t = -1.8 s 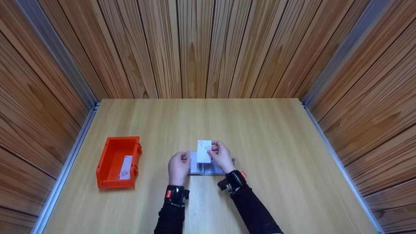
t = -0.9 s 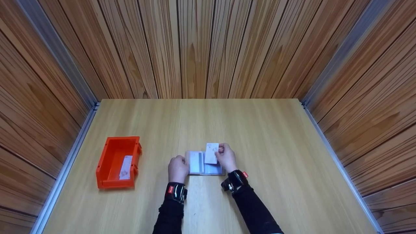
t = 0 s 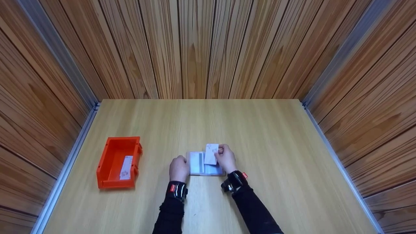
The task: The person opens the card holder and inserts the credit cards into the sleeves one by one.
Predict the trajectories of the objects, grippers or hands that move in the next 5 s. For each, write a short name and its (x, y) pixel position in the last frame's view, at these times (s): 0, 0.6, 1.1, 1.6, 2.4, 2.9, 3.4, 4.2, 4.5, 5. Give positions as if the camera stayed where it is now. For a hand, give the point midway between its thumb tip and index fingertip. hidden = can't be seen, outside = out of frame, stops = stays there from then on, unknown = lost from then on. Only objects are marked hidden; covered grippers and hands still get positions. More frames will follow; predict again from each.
white patterned card: (211, 154) (211, 155) (209, 157) (206, 161) (204, 161) (202, 162) (201, 162) (198, 163) stops
right hand: (220, 151) (219, 151) (217, 153) (215, 157) (212, 158) (210, 158) (210, 159) (208, 160) stops

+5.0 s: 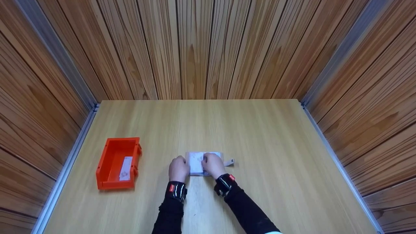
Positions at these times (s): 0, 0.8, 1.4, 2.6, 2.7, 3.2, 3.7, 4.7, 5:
left hand: (189, 166) (190, 166) (190, 166) (190, 166) (190, 166) (190, 166) (189, 165) (172, 152) (163, 149)
right hand: (206, 160) (205, 160) (209, 158) (222, 157) stops

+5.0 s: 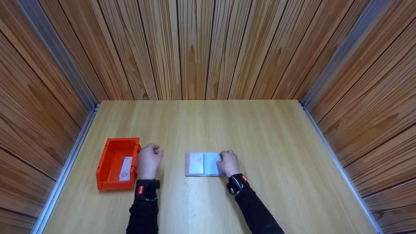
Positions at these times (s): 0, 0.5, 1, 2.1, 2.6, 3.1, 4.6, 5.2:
left hand: (163, 149) (146, 148) (132, 149) (128, 164) (129, 169) stops

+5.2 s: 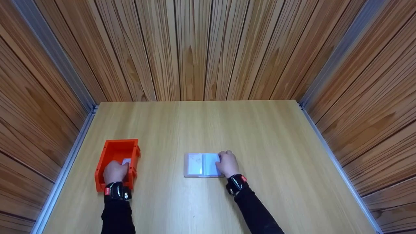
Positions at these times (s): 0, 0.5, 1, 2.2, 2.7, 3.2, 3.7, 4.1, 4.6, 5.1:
white patterned card: (126, 163) (126, 163) (125, 164) (117, 159) (122, 154) (138, 152) (156, 153) (169, 155) (182, 159) (193, 162)
left hand: (128, 169) (128, 168) (127, 167) (113, 152) (117, 146) (133, 144) (151, 147) (165, 150) (179, 153) (190, 156)

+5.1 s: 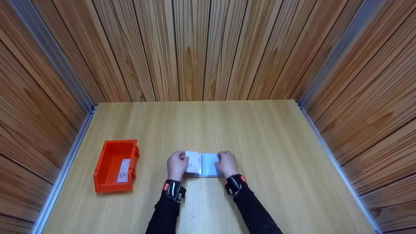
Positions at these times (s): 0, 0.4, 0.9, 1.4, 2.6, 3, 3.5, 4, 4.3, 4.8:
white patterned card: (192, 162) (196, 163) (198, 164) (199, 163) (202, 163) (202, 163) (205, 164) (209, 164) stops
left hand: (189, 156) (194, 157) (196, 158) (197, 158) (199, 159) (200, 160) (203, 160) (208, 162) stops

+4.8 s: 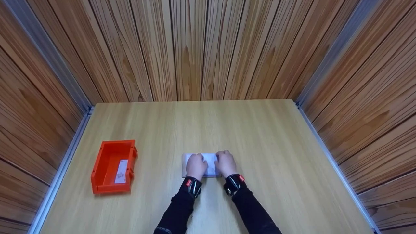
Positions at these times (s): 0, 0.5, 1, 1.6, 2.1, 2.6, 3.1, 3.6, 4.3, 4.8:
left hand: (207, 163) (206, 161) (196, 157) (187, 161) stops

